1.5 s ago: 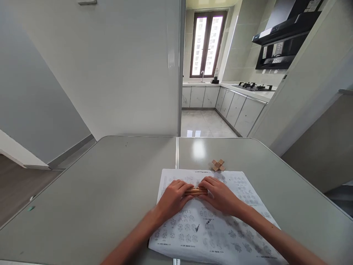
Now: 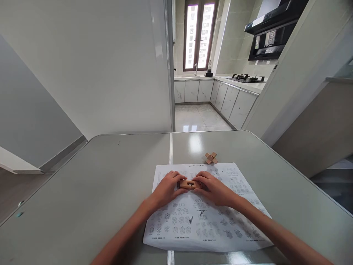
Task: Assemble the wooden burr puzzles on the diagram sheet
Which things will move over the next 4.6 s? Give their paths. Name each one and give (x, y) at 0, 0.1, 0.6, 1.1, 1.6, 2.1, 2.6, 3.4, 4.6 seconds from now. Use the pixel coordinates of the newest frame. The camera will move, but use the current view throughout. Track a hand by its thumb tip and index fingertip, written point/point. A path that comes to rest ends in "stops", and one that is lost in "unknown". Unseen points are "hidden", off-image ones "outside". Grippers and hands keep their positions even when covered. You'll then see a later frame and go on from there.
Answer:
brown wooden puzzle slat with a slot: (188, 184) (187, 184) (189, 185) (177, 178) (182, 185) (187, 181) (189, 179) (190, 188) (179, 181)
brown wooden puzzle slat with a side notch: (190, 188) (191, 188) (192, 187) (192, 187) (196, 188) (199, 190) (203, 195) (198, 189) (187, 186)
brown wooden puzzle slat with a T-shaped cutout: (192, 183) (194, 183) (200, 175) (202, 179) (202, 178) (207, 177) (209, 184) (205, 188) (197, 177)
left hand: (187, 190)/(188, 182) (187, 191)/(188, 181) (188, 190)/(186, 177) (176, 183)/(174, 176) (182, 191)/(182, 183) (193, 203)/(190, 195) (196, 208)/(194, 189) (192, 205)/(191, 172) (184, 193)/(180, 171)
right hand: (195, 189)/(193, 186) (195, 188)/(193, 186) (206, 180)/(205, 179) (207, 184)/(206, 180) (208, 183)/(206, 179) (211, 184)/(210, 176) (215, 197)/(210, 185) (205, 200)/(200, 186) (191, 189)/(195, 194)

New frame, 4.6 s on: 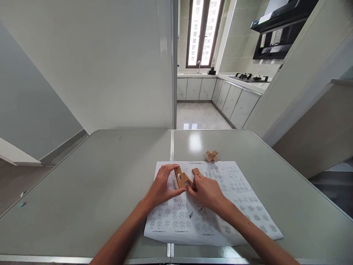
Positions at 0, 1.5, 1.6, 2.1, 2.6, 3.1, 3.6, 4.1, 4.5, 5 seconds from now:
brown wooden puzzle slat with a slot: (179, 177) (177, 169) (177, 170) (177, 170) (177, 175) (177, 174) (179, 177) (177, 172) (176, 174) (178, 176)
left hand: (184, 189)/(181, 167) (173, 178)/(178, 160) (173, 178)/(177, 160) (173, 178)/(179, 161) (175, 187)/(179, 164) (175, 185)/(179, 163) (176, 189)/(180, 166) (174, 183)/(179, 162) (175, 185)/(179, 163) (177, 190)/(179, 165)
right hand: (191, 186)/(195, 190) (193, 177)/(196, 187) (193, 177)/(196, 187) (193, 177)/(195, 187) (194, 180)/(196, 189) stops

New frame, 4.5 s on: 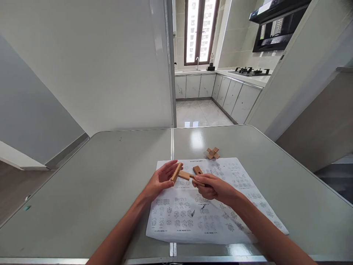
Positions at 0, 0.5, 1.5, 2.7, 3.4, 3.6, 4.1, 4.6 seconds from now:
brown wooden puzzle slat with a slot: (176, 173) (178, 174) (187, 183) (187, 184) (185, 182) (184, 182) (185, 183) (188, 183)
brown wooden puzzle slat with a side notch: (190, 177) (190, 179) (185, 183) (184, 184) (184, 183) stops
left hand: (175, 184)/(179, 162) (177, 188)/(179, 163) (186, 201)/(186, 169) (189, 206)/(185, 171) (188, 203)/(183, 171) (187, 202)/(183, 170) (187, 203)/(183, 169) (176, 184)/(186, 170)
right hand: (195, 177)/(197, 188) (195, 178)/(198, 189) (191, 182)/(200, 191) (191, 184)/(201, 192) (193, 183)/(197, 191) (193, 182)/(198, 190) (193, 181)/(190, 190) (195, 180)/(202, 190)

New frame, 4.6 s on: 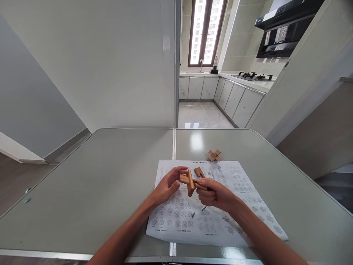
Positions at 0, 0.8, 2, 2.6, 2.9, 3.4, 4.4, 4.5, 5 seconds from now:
brown wooden puzzle slat with a slot: (191, 183) (176, 171) (187, 191) (187, 193) (187, 192) (180, 185) (175, 164) (170, 160) (161, 159)
brown wooden puzzle slat with a side notch: (189, 181) (179, 179) (189, 185) (190, 187) (188, 186) (182, 184) (175, 164) (170, 160) (161, 159)
brown wooden puzzle slat with a T-shaped cutout: (200, 174) hidden (197, 181) (189, 186) (185, 186) (179, 186) (175, 164) (170, 160) (161, 159)
left hand: (180, 183)/(189, 171) (170, 164)/(175, 176) (184, 178)/(187, 188) (185, 178)/(186, 185) (182, 175)/(183, 181) (177, 170)/(175, 178) (175, 169)/(171, 180) (169, 164)/(167, 175) (160, 163)/(159, 167)
right hand: (198, 181)/(204, 191) (197, 175)/(195, 176) (191, 189)/(202, 174) (184, 200)/(193, 181) (181, 198)/(190, 180) (177, 195)/(186, 176) (175, 178)/(181, 157) (180, 173)/(186, 153) (216, 156)/(217, 152)

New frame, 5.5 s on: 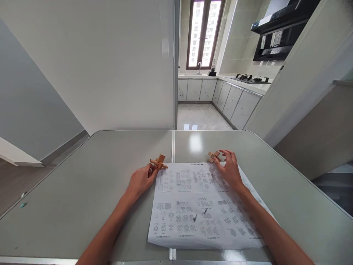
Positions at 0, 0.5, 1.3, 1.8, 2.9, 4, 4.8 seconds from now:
pale wooden puzzle bar: (215, 157) (215, 156) (186, 177) (186, 175) (191, 184) (184, 180) (182, 178)
pale notched wooden puzzle block: (215, 157) (215, 156) (185, 175) (186, 174) (187, 182) (206, 167) (203, 169)
pale wooden puzzle key bar: (215, 157) (215, 156) (186, 177) (187, 174) (191, 181) (207, 162) (216, 161)
left hand: (158, 169)/(153, 175) (149, 178)/(148, 171) (190, 186)/(189, 168) (187, 182)/(189, 167) (194, 193)/(191, 173) (186, 187)/(184, 170) (185, 186)/(183, 169)
right hand: (215, 158)/(218, 151) (212, 158)/(216, 152) (191, 185)/(190, 168) (192, 181)/(191, 179) (194, 177)/(200, 182) (213, 159)/(221, 171) (219, 155)/(215, 159)

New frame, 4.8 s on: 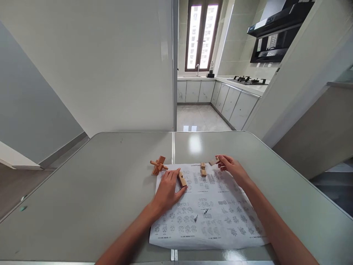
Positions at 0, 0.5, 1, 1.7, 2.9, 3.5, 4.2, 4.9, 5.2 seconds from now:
pale wooden puzzle bar: (182, 179) (181, 179) (183, 180) (160, 199) (150, 180) stops
pale notched wooden puzzle block: (203, 170) (202, 171) (188, 177) (164, 196) (154, 177) stops
pale wooden puzzle key bar: (215, 162) (206, 168) (192, 175) (168, 193) (158, 175) stops
left hand: (185, 187)/(183, 170) (185, 188)/(183, 171) (189, 188)/(184, 171) (172, 199)/(164, 186) (155, 181)/(146, 172) (144, 199)/(132, 207) (157, 218)/(148, 232) (157, 213)/(155, 225) (158, 212)/(152, 227)
right hand: (218, 156)/(214, 159) (204, 162)/(204, 165) (188, 168)/(190, 172) (186, 174)/(185, 176) (186, 173)/(186, 177) (198, 194)/(198, 200) (210, 210)/(209, 215) (209, 211)/(207, 212) (208, 212)/(207, 212)

